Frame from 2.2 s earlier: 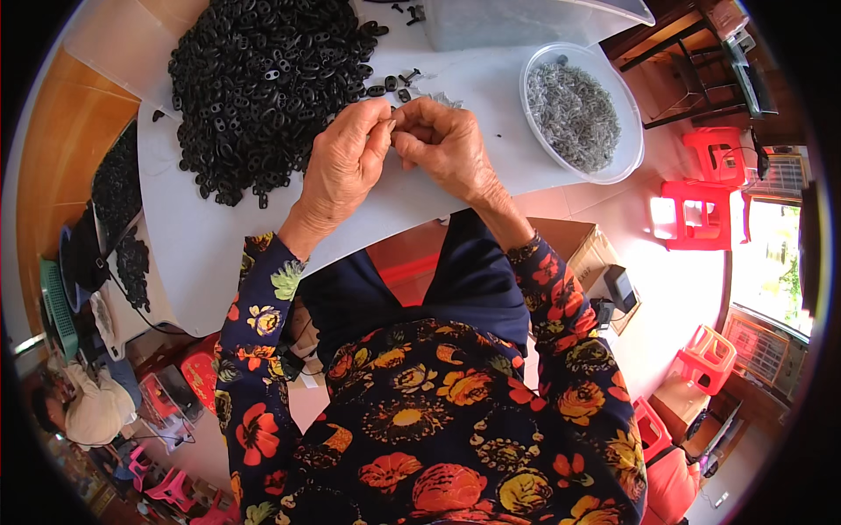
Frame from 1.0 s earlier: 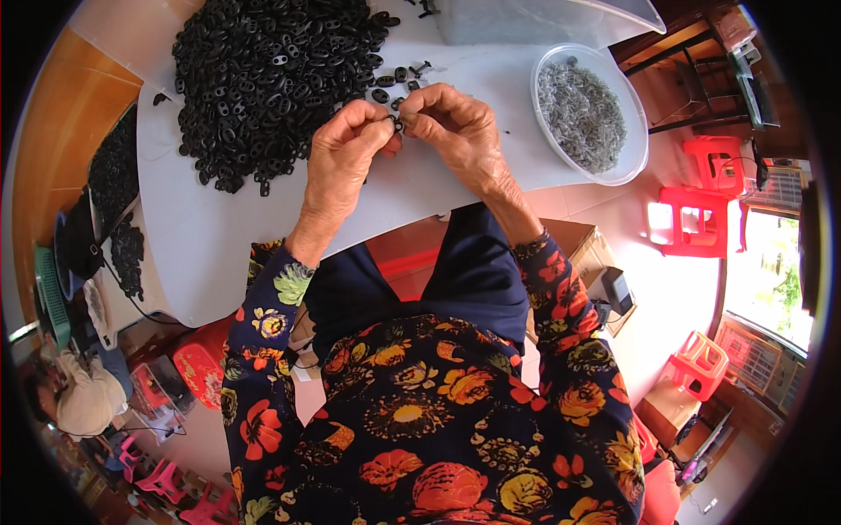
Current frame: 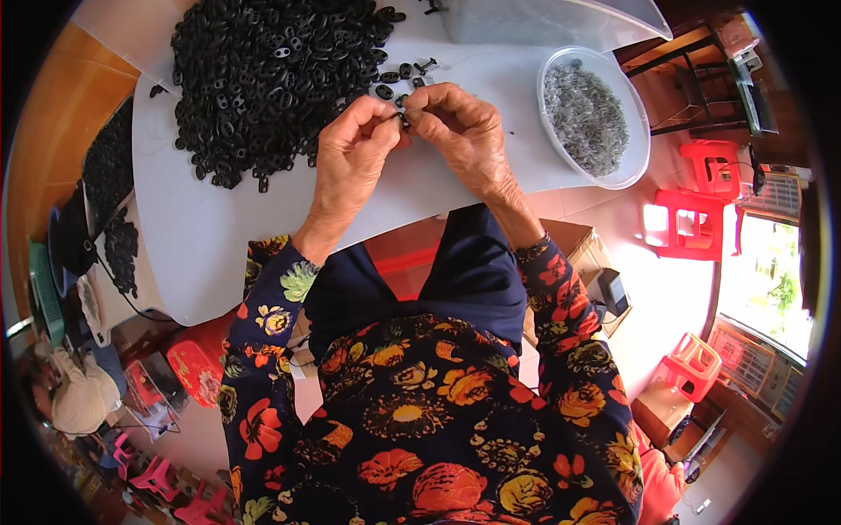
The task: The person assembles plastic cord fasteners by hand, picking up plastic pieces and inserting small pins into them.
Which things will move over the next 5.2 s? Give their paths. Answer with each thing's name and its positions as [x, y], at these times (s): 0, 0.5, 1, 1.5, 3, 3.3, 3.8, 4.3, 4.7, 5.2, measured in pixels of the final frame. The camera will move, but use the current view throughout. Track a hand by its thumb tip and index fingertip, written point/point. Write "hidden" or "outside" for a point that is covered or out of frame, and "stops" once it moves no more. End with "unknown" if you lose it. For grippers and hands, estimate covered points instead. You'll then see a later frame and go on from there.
black plastic fastener insert: [403, 119] [406, 118] [404, 123] [403, 123] [422, 114] [425, 113] [426, 116] [419, 123] stops
black oval fastener shell: hidden hidden hidden hidden hidden [411, 107] [406, 101] [398, 94] [403, 96] [409, 98]
left hand: [397, 122]/[399, 121] [402, 124]/[405, 120] [402, 132]/[402, 132] [395, 127]/[399, 125] [374, 95]/[384, 80] [408, 118]/[414, 107] [403, 100]/[410, 93] [392, 80]/[401, 82] [395, 89]/[407, 87] [398, 103]/[405, 91]
right hand: [416, 115]/[412, 110] [413, 110]/[412, 115] [410, 110]/[411, 119] [409, 111]/[408, 115] [427, 118]/[422, 112] [437, 110]/[430, 103] [436, 112]/[429, 108] [428, 115]/[423, 111] [428, 115]/[423, 105] [429, 118]/[427, 105]

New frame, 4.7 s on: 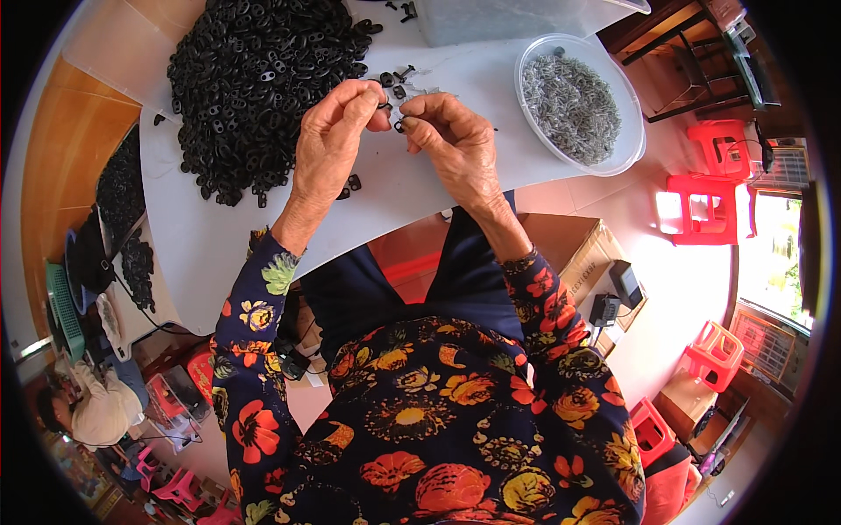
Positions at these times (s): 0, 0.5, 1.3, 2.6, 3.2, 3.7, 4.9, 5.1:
black oval fastener shell: [382, 105] [389, 107] [400, 112] [395, 125] [398, 131] [396, 134] hidden hidden
left hand: [374, 100]/[386, 96] [379, 112]/[385, 100] [390, 105]/[386, 122] [388, 115]/[382, 128] [390, 121]/[382, 134] [390, 123]/[387, 136] unknown
right hand: [408, 121]/[403, 112] [409, 124]/[406, 111] [410, 128]/[406, 102] [389, 144]/[393, 118] [396, 147]/[401, 124] [393, 145]/[402, 128] [388, 60]/[388, 58] [401, 91]/[399, 86]

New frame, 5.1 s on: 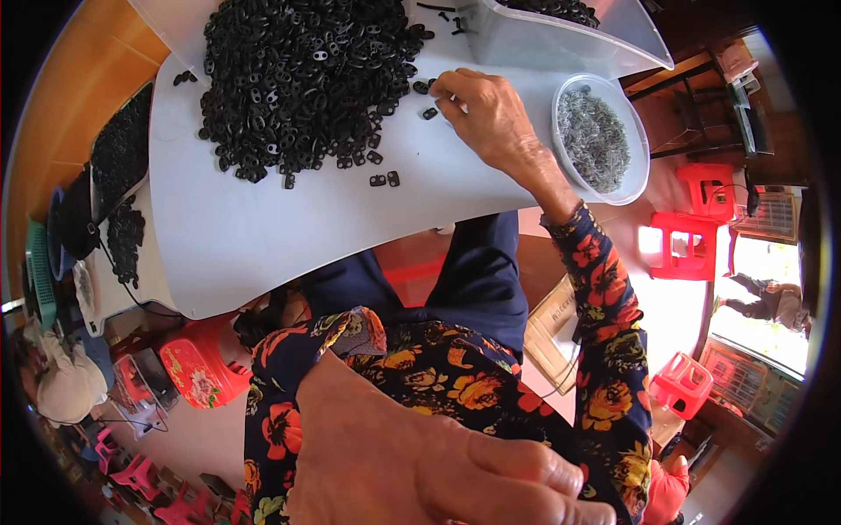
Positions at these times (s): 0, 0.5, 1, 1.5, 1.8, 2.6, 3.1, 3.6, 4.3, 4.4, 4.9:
black plastic fastener insert: [430, 113] [412, 110] [413, 120] [415, 157] [414, 151] [410, 126] [425, 125] stops
left hand: [621, 454]/[584, 500] [423, 316]/[471, 296] [395, 127]/[398, 121] [407, 161]/[410, 159] [407, 158]/[407, 156] [400, 125]/[406, 122] [413, 125]/[419, 126] [411, 132]/[421, 133] [415, 129]/[419, 127] stops
right hand: [445, 98]/[443, 93] [424, 116]/[419, 105] [421, 122]/[421, 114] [447, 129]/[446, 128] [446, 99]/[446, 92] [448, 122]/[443, 110] [437, 117]/[431, 112] [435, 121]/[430, 110] [428, 112]/[426, 120] [427, 109]/[425, 118] [430, 104]/[423, 114]

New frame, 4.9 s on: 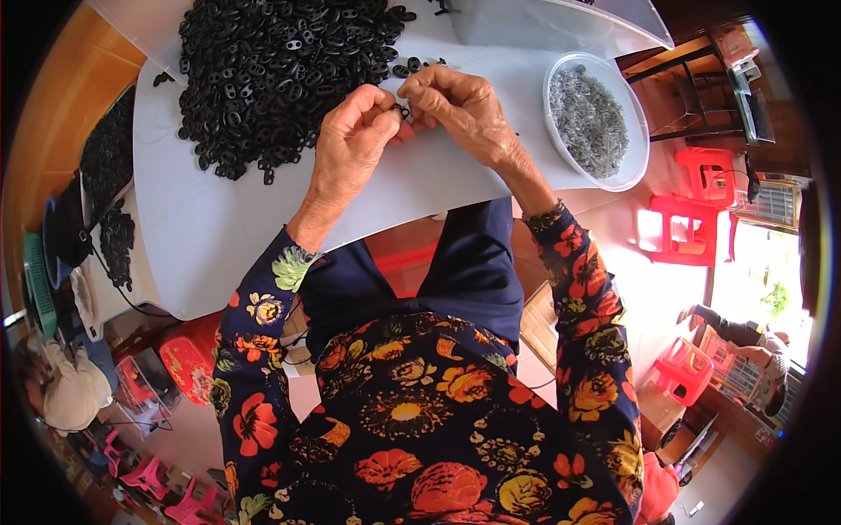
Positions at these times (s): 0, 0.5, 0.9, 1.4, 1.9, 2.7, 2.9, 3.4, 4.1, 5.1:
black plastic fastener insert: [402, 113] [403, 111] [405, 108] [423, 111] [423, 100] [432, 90] [416, 101] [417, 107] [429, 97] [431, 94]
black oval fastener shell: hidden hidden hidden hidden hidden [404, 96] [412, 92] [411, 88] [428, 86] [427, 82]
left hand: [395, 114]/[397, 113] [392, 114]/[394, 113] [401, 111]/[403, 111] [393, 70]/[401, 60] [393, 72]/[397, 62] [401, 94]/[410, 76] [400, 83]/[404, 62] [409, 72]/[413, 57] [425, 70]/[431, 54] [418, 77]/[443, 59]
right hand: [413, 88]/[407, 99] [405, 93]/[408, 106] [408, 92]/[410, 106] [426, 113]/[425, 113] [425, 102]/[408, 104] [442, 90]/[426, 90] [427, 101]/[418, 101] [425, 107]/[425, 102] [441, 98]/[439, 87] [441, 95]/[440, 83]

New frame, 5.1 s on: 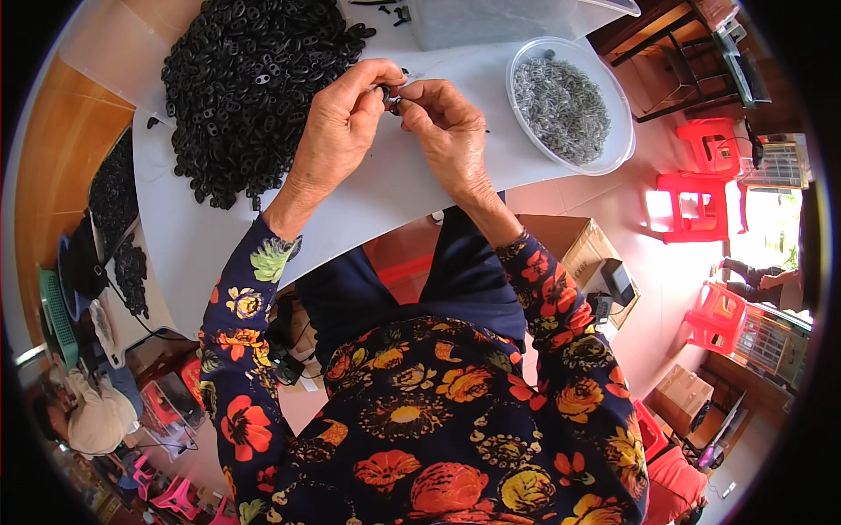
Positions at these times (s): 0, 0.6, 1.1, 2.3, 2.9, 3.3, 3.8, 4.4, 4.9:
black plastic fastener insert: [394, 106] [401, 102] [394, 105] [389, 111] [394, 119] [393, 118] [400, 124] [397, 118] hidden
black oval fastener shell: [388, 96] [396, 90] [395, 95] [389, 103] [392, 116] [390, 115] [395, 121] [393, 115] hidden
left hand: [378, 92]/[399, 71] [391, 96]/[390, 100] [384, 94]/[380, 104] [380, 92]/[375, 110] [384, 103]/[379, 116] [385, 104]/[377, 118] [387, 107]/[379, 123] [387, 105]/[381, 121] [330, 83]/[338, 123]
right hand: [404, 105]/[402, 94] [412, 100]/[411, 90] [404, 111]/[405, 88] [385, 123]/[392, 95] [387, 134]/[395, 107] [386, 136]/[396, 109] [391, 136]/[398, 114] [388, 131]/[397, 112] outside

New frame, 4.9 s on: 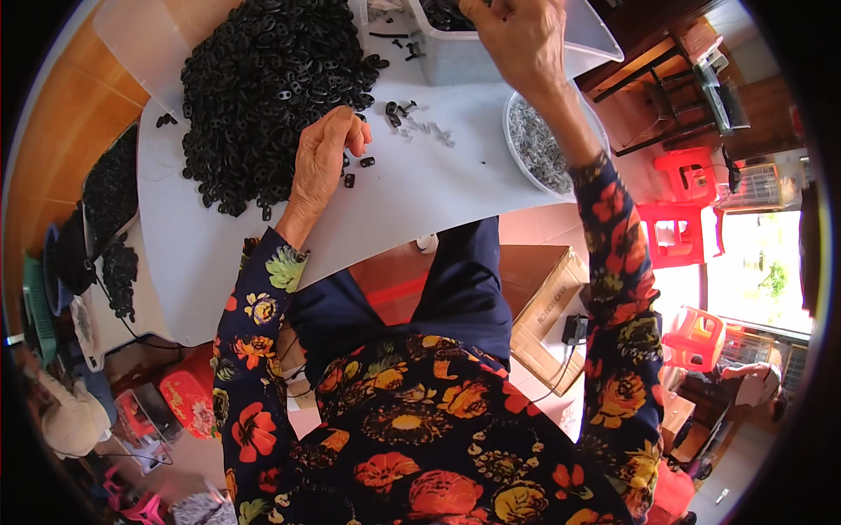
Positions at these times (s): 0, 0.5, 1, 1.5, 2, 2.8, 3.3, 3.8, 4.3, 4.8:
black plastic fastener insert: [367, 161] [367, 161] [367, 161] [367, 161] [365, 161] [395, 147] stops
left hand: [347, 106]/[350, 144] [355, 110]/[358, 147] [351, 108]/[354, 129] [346, 105]/[355, 96] [352, 164]/[362, 146] [386, 150]/[391, 149] [391, 146]/[400, 148] [394, 148]/[400, 155] [399, 149]/[406, 159] [399, 151]/[405, 161]
right hand: outside [430, 107]/[425, 107] [414, 110]/[416, 106] [413, 160]/[410, 150] [409, 162]/[403, 150] [409, 145]/[405, 142] [412, 137]/[408, 130] [410, 140]/[408, 130] [413, 138]/[412, 129] [409, 139]/[409, 140]

